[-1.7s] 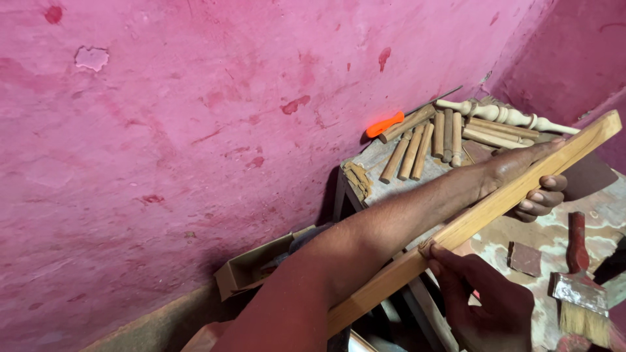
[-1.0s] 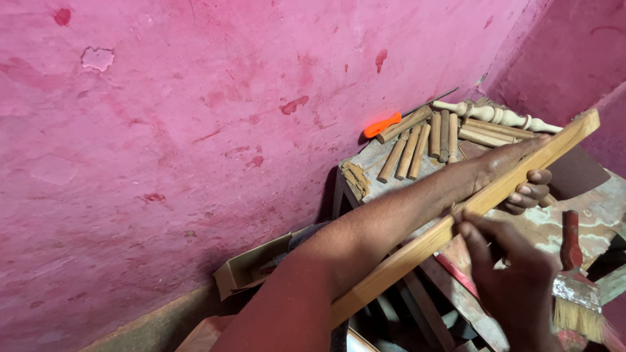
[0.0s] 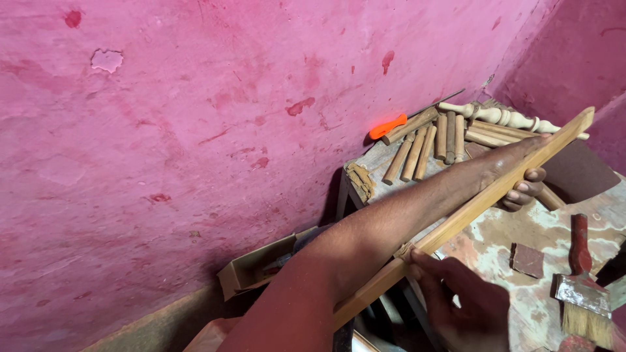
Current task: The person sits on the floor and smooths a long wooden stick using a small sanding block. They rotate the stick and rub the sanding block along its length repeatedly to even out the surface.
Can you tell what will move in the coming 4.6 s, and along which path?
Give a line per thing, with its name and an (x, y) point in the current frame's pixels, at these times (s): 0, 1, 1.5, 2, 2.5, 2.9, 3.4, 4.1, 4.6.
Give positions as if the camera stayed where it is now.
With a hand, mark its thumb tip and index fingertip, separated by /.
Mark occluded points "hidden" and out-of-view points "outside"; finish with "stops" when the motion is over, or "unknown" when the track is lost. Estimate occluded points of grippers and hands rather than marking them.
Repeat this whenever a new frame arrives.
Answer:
long flat wooden stick: (460, 219) (458, 233) (462, 231) (464, 234) (475, 236) (474, 236) (473, 236) (475, 238) (478, 242)
small folded sandpaper block: (405, 253) (472, 219) (506, 204) (512, 206) (507, 218) (512, 215) (491, 225) (564, 193) (563, 200)
left hand: (545, 132)/(523, 172) (558, 139)/(530, 179) (569, 142)/(538, 184) (563, 150)/(543, 187) (569, 155)/(547, 194) (568, 158)/(547, 195) (568, 159)/(543, 197) (572, 165)/(557, 203) (576, 176)/(559, 213)
right hand: (428, 266)/(429, 250) (474, 239)/(475, 226) (495, 234)/(497, 223) (521, 223)/(524, 212) (527, 228)/(530, 219) (531, 225)/(533, 216) (528, 229)/(532, 220) (567, 214)/(567, 208) (571, 215)/(570, 209)

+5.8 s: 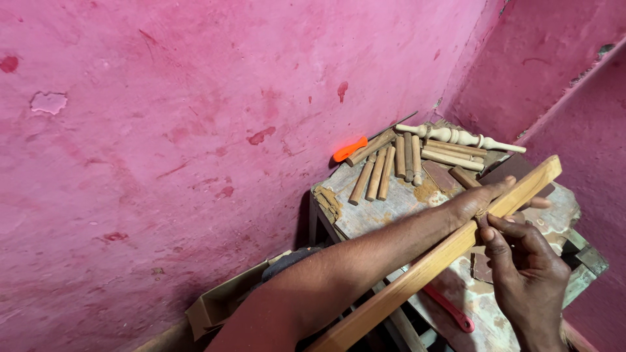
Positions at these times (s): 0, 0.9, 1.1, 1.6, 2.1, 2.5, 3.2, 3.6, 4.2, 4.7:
long flat wooden stick: (435, 261) (428, 260) (429, 255) (428, 256) (424, 255) (424, 251) (423, 250) (426, 253) stops
small folded sandpaper block: (481, 220) (453, 236) (440, 241) (452, 229) (449, 226) (444, 226) (405, 262) (412, 259) (450, 225) (450, 225)
left hand: (511, 179)/(547, 201) (503, 176)/(523, 187) (505, 171)/(522, 186) (504, 170)/(522, 183) (502, 167)/(518, 179) (500, 163)/(518, 174) (499, 162)/(511, 174) (500, 164)/(510, 173) (501, 168)/(509, 176) (502, 170)/(511, 171)
right hand: (486, 236)/(487, 224) (469, 241)/(470, 231) (457, 249)/(457, 239) (460, 246)/(459, 236) (455, 245)/(455, 234) (440, 250)/(440, 241) (426, 270)/(424, 257) (429, 272)/(427, 262) (458, 240)/(458, 230) (458, 242)/(457, 234)

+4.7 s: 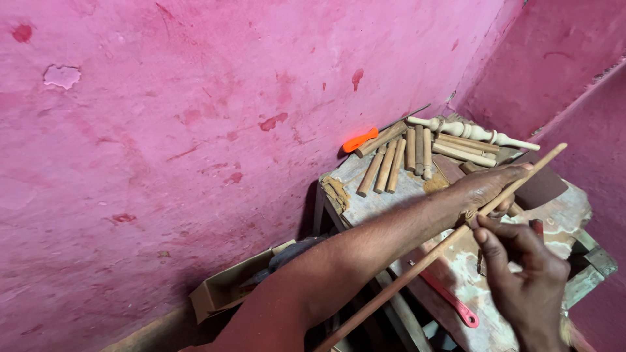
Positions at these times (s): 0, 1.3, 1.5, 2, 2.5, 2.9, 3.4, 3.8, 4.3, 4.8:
long flat wooden stick: (439, 250) (440, 248) (441, 246) (440, 245) (438, 240) stops
small folded sandpaper block: (471, 219) (463, 229) (423, 258) (443, 245) (456, 225) (421, 244) (443, 231) (421, 248) (433, 241) (455, 224)
left hand: (527, 165)/(535, 167) (531, 161)/(538, 167) (535, 159)/(537, 164) (531, 158)/(534, 171) (527, 156)/(533, 170) (525, 153)/(535, 169) (527, 151)/(540, 168) (524, 151)/(532, 167) (525, 153)/(528, 166) (531, 157)/(517, 185)
right hand: (479, 236)/(478, 228) (463, 248)/(463, 239) (444, 268)/(445, 252) (451, 259)/(449, 248) (451, 252)/(450, 243) (433, 260)/(431, 248) (447, 248)/(447, 235) (432, 262)/(430, 248) (440, 260)/(440, 246) (452, 251)/(452, 238)

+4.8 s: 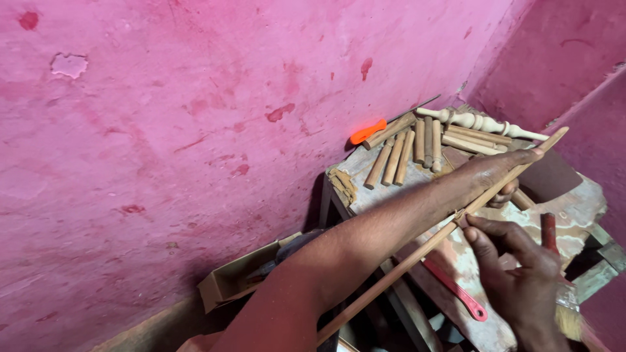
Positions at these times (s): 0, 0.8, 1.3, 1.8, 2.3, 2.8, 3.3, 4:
small folded sandpaper block: (461, 219) (460, 227) (481, 217) (474, 221) (459, 232) (433, 249) (437, 247) (472, 212)
left hand: (538, 151)/(524, 179) (540, 158)/(534, 160) (545, 167)/(534, 161) (546, 164)/(537, 167) (542, 156)/(548, 174) (542, 152)/(556, 170) (542, 148)/(556, 169) (542, 156)/(559, 176)
right hand: (457, 247)/(458, 234) (460, 255)/(459, 240) (471, 248)/(470, 233) (477, 242)/(474, 232) (462, 247)/(463, 235) (450, 257)/(451, 245) (455, 259)/(458, 247) (471, 231)/(473, 220)

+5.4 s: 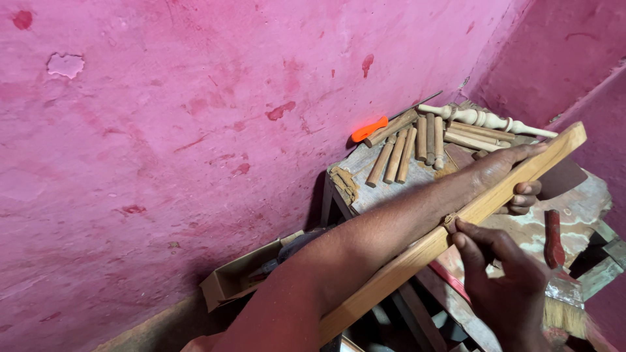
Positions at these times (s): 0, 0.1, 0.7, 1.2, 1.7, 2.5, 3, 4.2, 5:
small folded sandpaper block: (450, 224) (423, 244) (429, 246) (459, 221) (477, 210) (470, 220) (489, 212) (446, 236) (462, 235)
left hand: (542, 143)/(555, 164) (544, 142)/(557, 163) (543, 140)/(556, 159) (550, 144)/(551, 163) (548, 150)/(550, 163) (560, 154)/(552, 169) (557, 163)/(552, 181) (561, 162)/(562, 184) (549, 150)/(563, 166)
right hand: (454, 242)/(455, 229) (436, 255)/(436, 241) (438, 259)/(436, 247) (462, 241)/(461, 230) (484, 227)/(483, 215) (485, 233)/(483, 223) (496, 232)/(495, 219) (464, 246)/(470, 234) (474, 246)/(476, 236)

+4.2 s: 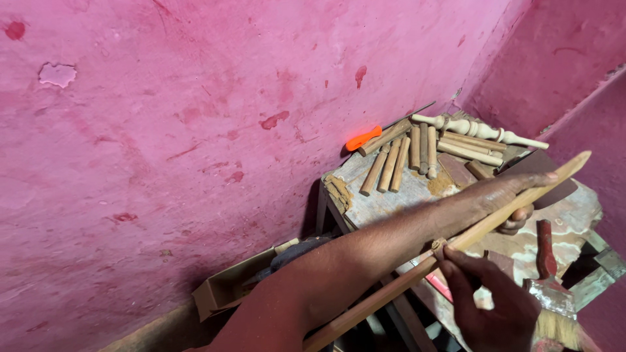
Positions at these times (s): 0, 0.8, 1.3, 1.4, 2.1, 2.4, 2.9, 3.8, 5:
small folded sandpaper block: (439, 249) (455, 248) (428, 259) (450, 245) (473, 227) (486, 220) (483, 221) (472, 233) (420, 266)
left hand: (552, 175)/(555, 196) (540, 163)/(555, 178) (540, 164)/(553, 183) (539, 165)/(555, 183) (546, 169)/(562, 186) (548, 167)/(561, 187) (547, 169)/(560, 188) (550, 176)/(545, 198) (542, 164)/(552, 182)
right hand: (457, 260)/(463, 247) (467, 259)/(470, 249) (449, 268)/(450, 257) (461, 258)/(462, 246) (477, 243)/(478, 231) (489, 237)/(488, 226) (486, 239)/(484, 232) (472, 249)/(474, 237) (430, 273)/(433, 263)

